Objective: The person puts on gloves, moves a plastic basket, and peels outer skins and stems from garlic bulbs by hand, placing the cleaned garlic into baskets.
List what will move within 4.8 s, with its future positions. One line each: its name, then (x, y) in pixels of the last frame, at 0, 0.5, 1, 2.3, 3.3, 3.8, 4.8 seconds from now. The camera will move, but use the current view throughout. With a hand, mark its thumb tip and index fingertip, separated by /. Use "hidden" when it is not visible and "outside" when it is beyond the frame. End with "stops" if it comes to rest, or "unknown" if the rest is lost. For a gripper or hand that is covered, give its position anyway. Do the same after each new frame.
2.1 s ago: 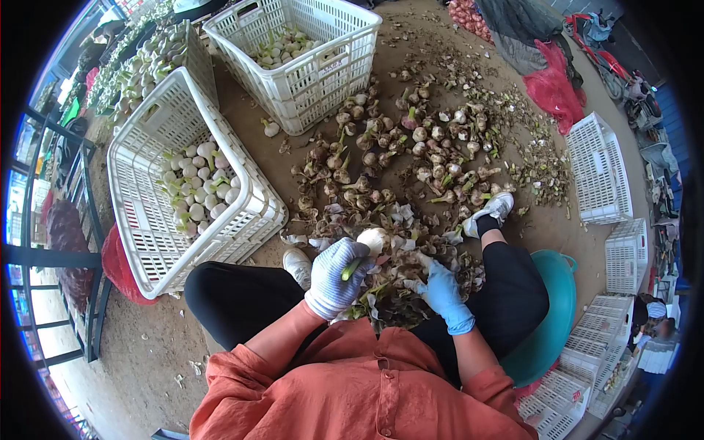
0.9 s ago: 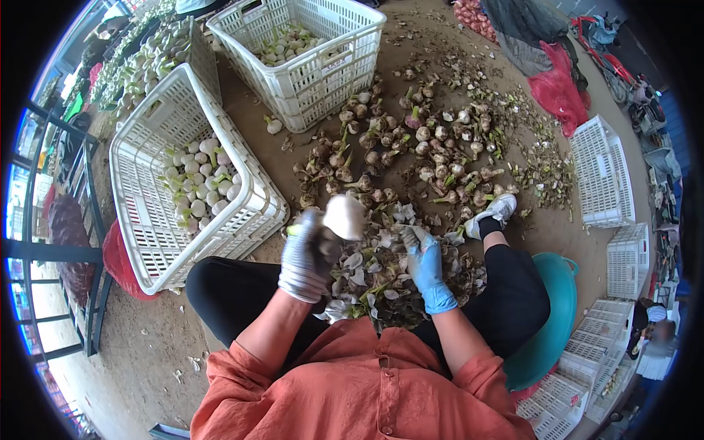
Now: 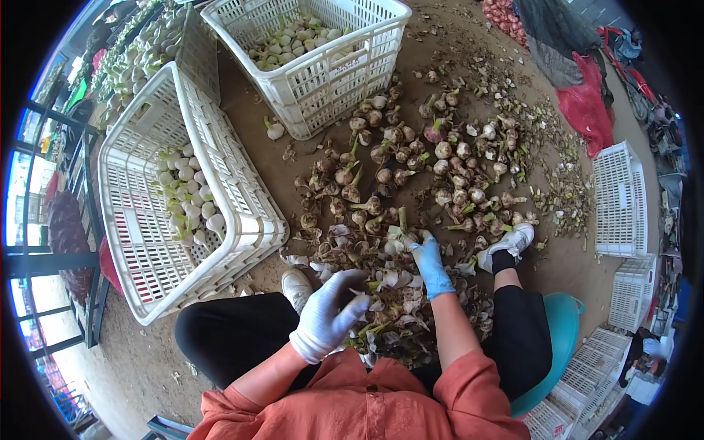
garlic bulb with stem: (408, 238) (383, 333) (372, 331) (381, 327) (397, 336) (403, 347) (140, 252)
left hand: (369, 306)/(361, 273) (392, 354)/(389, 315) (382, 354)/(372, 311) (382, 354)/(378, 349) (376, 357)/(390, 353) (376, 358)/(376, 346) (160, 307)/(195, 259)
right hand: (405, 238)/(414, 231) (401, 325)/(401, 315) (401, 326)/(404, 309) (401, 348)/(421, 317) (416, 334)/(421, 326) (426, 329)/(422, 325) (408, 263)/(413, 251)

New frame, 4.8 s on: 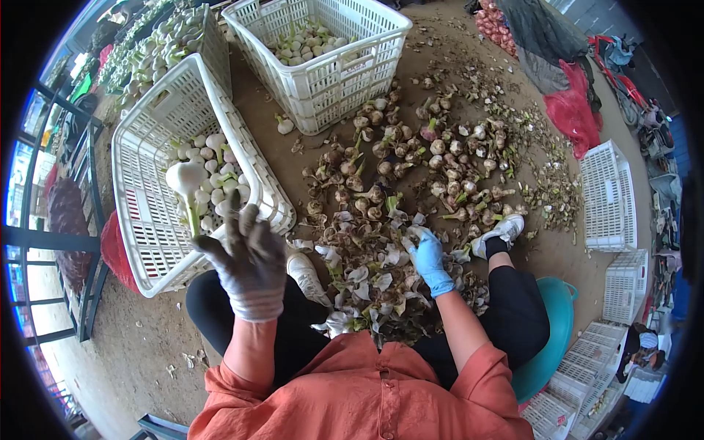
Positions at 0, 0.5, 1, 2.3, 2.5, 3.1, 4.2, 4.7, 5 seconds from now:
garlic bulb with stem: (375, 196) (379, 189) (388, 235) (395, 273) (391, 276) (402, 287) (387, 272) (202, 172) hidden
left hand: (194, 233)/(236, 192) (348, 224)/(351, 219) (383, 267)/(373, 223) (390, 291)/(369, 250) (391, 283)/(382, 269) (384, 305)/(398, 298) (358, 253)/(358, 262) (250, 211)/(285, 197) (346, 217)/(353, 218)
right hand: (410, 239)/(413, 228) (378, 202)/(379, 199) (393, 233)/(390, 223) (402, 284)/(403, 277) (397, 290)/(400, 287) (408, 298)/(418, 274) (405, 272)/(416, 257) (404, 213)/(408, 210) (387, 201)/(389, 189)

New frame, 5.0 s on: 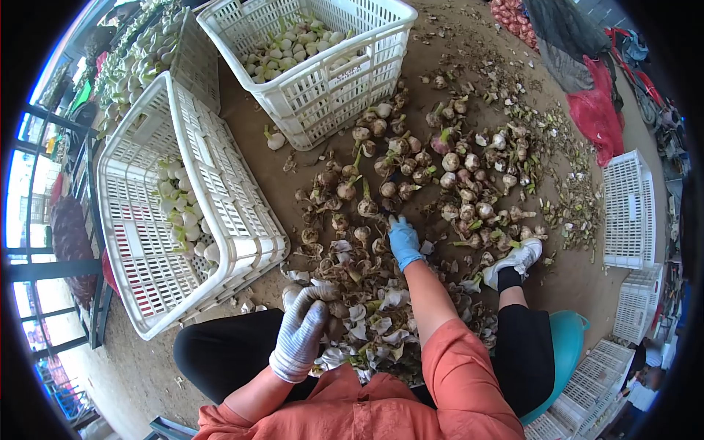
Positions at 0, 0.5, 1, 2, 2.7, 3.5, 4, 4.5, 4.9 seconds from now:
garlic bulb with stem: (395, 223) (368, 317) (377, 368) (368, 359) (383, 372) (367, 350) (122, 283) hidden hidden
garlic bulb with stem: (367, 207) (367, 207) (367, 207) (367, 207) (367, 207) (367, 207) (367, 207) (361, 216) (336, 317)
left hand: (321, 303)/(333, 295) (369, 341)/(359, 302) (375, 377)/(381, 361) (370, 368)/(359, 361) (372, 390)/(380, 388) (340, 350)/(342, 344) (192, 353)/(225, 302) (329, 309)/(338, 289) (364, 343)/(333, 295)
right hand: (390, 228)/(393, 215) (367, 338)/(370, 308) (389, 361)/(393, 347) (379, 375)/(385, 363) (404, 376)/(416, 357) (407, 363)/(417, 341) (383, 256)/(388, 249) (359, 225)/(361, 205) (363, 344)/(373, 302)

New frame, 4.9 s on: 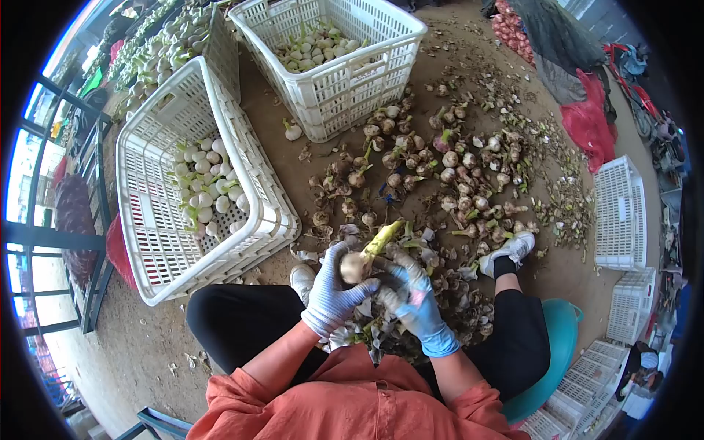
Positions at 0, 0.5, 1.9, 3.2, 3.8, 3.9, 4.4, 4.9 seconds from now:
garlic bulb with stem: (356, 265) (392, 311) (387, 312) (261, 236) hidden hidden hidden hidden
garlic bulb with stem: (410, 181) (410, 181) (410, 181) (410, 181) (410, 185) (400, 193) (390, 290) (389, 306)
left hand: (382, 288)/(355, 245) (381, 320)/(404, 313) (381, 321)/(385, 315) (227, 257)/(253, 250) (368, 258)/(371, 250) (382, 269)/(377, 248) (392, 307)/(398, 277) (399, 339)/(396, 295)
right hand: (380, 291)/(390, 251) (406, 309)/(404, 299) (417, 325)/(445, 297) (420, 266)/(420, 260) (404, 183)/(409, 177) (402, 192)/(405, 185) (407, 288)/(410, 269) (424, 307)/(431, 289)

